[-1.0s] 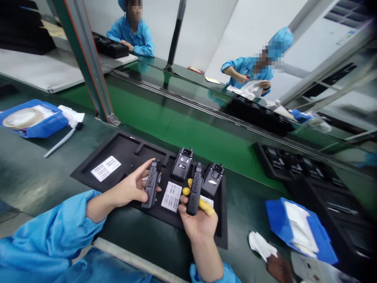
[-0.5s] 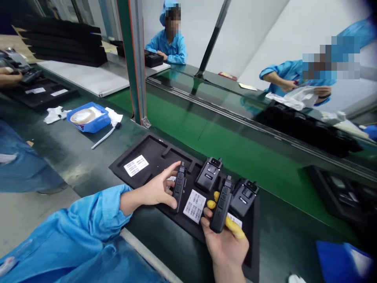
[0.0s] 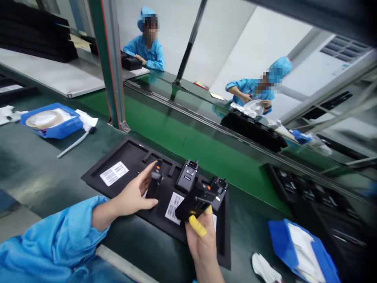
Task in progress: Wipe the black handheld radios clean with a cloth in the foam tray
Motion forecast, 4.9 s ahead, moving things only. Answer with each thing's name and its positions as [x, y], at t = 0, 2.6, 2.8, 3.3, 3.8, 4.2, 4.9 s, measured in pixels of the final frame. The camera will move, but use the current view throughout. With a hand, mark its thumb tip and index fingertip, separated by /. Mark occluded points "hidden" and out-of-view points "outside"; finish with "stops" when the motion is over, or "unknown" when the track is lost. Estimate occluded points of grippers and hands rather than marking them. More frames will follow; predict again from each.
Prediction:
black handheld radio: [155, 182] [148, 183] [151, 181] [151, 183] [151, 183] [148, 186] [146, 185]
black handheld radio: [196, 202] [156, 162] stops
small white wiping cloth: [265, 269] hidden [147, 203] [141, 198] [140, 201] [150, 222] [160, 217]
left hand: [159, 200]/[161, 166] [144, 170]/[152, 164] [144, 171]/[151, 164] [145, 173]/[153, 165] [147, 173]/[153, 165] [142, 171]/[150, 163] [152, 201]/[159, 172]

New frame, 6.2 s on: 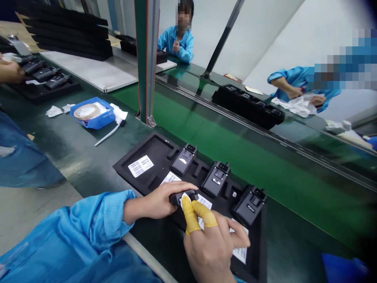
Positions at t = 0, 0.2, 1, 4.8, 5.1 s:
black handheld radio: [181, 198] [183, 198] [183, 203] [164, 143] [164, 143]
black handheld radio: [184, 160] [184, 160] [184, 160] [195, 196] [193, 199]
small white wiping cloth: [185, 200] [179, 200] [179, 207] [283, 231] [206, 196]
left hand: [187, 205]/[200, 192] [191, 205]/[200, 193] [190, 208]/[202, 198] [184, 208]/[207, 188] [186, 208]/[205, 192]
right hand: [201, 220]/[186, 214] [195, 220]/[182, 212] [204, 224]/[183, 212] [299, 255]/[287, 241] [221, 215]/[207, 202]

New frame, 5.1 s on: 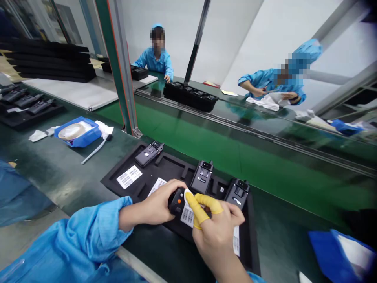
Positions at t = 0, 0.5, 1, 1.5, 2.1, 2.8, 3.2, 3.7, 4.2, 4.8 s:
black handheld radio: [177, 201] [178, 199] [178, 199] [178, 201] [176, 201] [175, 200] [176, 198] [178, 199] [178, 200] [175, 182]
small white wiping cloth: [188, 196] [185, 195] [192, 190] [186, 193] [182, 192] [181, 189] [183, 201] [200, 213] [183, 199] [223, 218]
left hand: [174, 212]/[188, 192] [174, 210]/[188, 191] [174, 210]/[190, 192] [180, 210]/[189, 192] [181, 212]/[188, 192] [177, 209]/[188, 190] [172, 207]/[184, 188] [172, 209]/[186, 191] [177, 210]/[187, 191] [177, 196]/[181, 171]
right hand: [202, 212]/[189, 201] [203, 213]/[188, 206] [209, 208]/[193, 199] [198, 210]/[188, 211] [196, 209]/[183, 206] [198, 205]/[184, 200] [193, 209]/[184, 213] [209, 229]/[202, 220] [202, 210]/[189, 202] [233, 229]/[225, 221]

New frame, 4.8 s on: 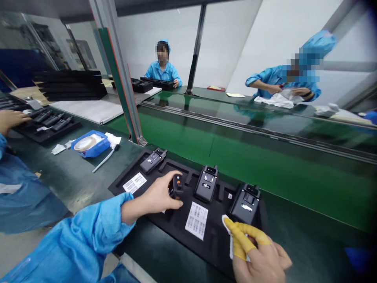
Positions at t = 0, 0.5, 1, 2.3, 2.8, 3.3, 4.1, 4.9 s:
black handheld radio: [176, 187] [180, 166] [176, 169] stops
black handheld radio: [206, 184] [206, 184] [214, 177] [204, 217] [201, 215] [202, 218] [201, 217] [201, 220]
small white wiping cloth: [227, 225] [241, 226] [237, 229] [225, 211] [220, 203] [208, 211] [216, 203] [206, 211]
left hand: [179, 202]/[183, 177] [191, 167]/[183, 150] [216, 192]/[209, 157] [197, 229]/[218, 207] [196, 228]/[213, 204] [201, 231]/[217, 208] [197, 229]/[213, 206] [200, 231]/[215, 207]
right hand: [238, 238]/[229, 229] [253, 244]/[243, 228] [248, 244]/[240, 234] [243, 228]/[225, 220] [234, 221]/[221, 216] [231, 228]/[210, 221] [236, 219]/[223, 221] [232, 227]/[212, 227]

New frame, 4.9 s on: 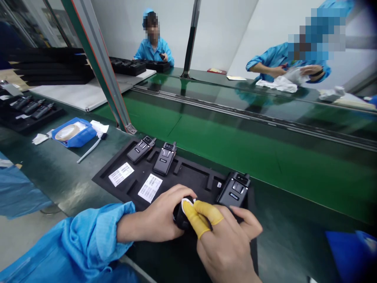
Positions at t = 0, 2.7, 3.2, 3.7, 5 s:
black handheld radio: [181, 214] [192, 173] stops
black handheld radio: [234, 192] [234, 192] [220, 194] [202, 196] [184, 217]
small white wiping cloth: [186, 204] hidden hidden [294, 218] [188, 209]
left hand: [181, 223]/[197, 201] [148, 152]/[142, 135] [263, 218]/[252, 174] [202, 225]/[212, 181] [181, 231]/[198, 207]

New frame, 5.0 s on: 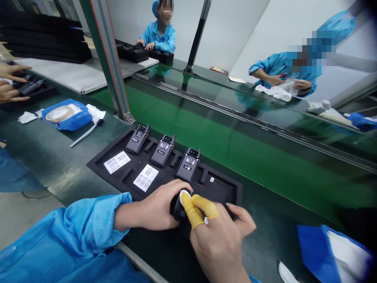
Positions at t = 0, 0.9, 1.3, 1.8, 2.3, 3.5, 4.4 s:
black handheld radio: [178, 205] [179, 207] [181, 207] [179, 209] [181, 211] [182, 207] [231, 170]
small white wiping cloth: [184, 197] [183, 201] [201, 199] [186, 201] [192, 207] [193, 211] hidden
left hand: [175, 218]/[193, 196] [176, 218]/[193, 198] [175, 219]/[193, 198] [178, 220]/[194, 198] [182, 223]/[195, 201] [178, 220]/[193, 199] [237, 184]/[233, 151]
right hand: [207, 213]/[189, 213] [207, 216]/[189, 216] [224, 218]/[209, 218] [205, 219]/[190, 215] [200, 228]/[190, 226] [210, 236]/[199, 238] unknown

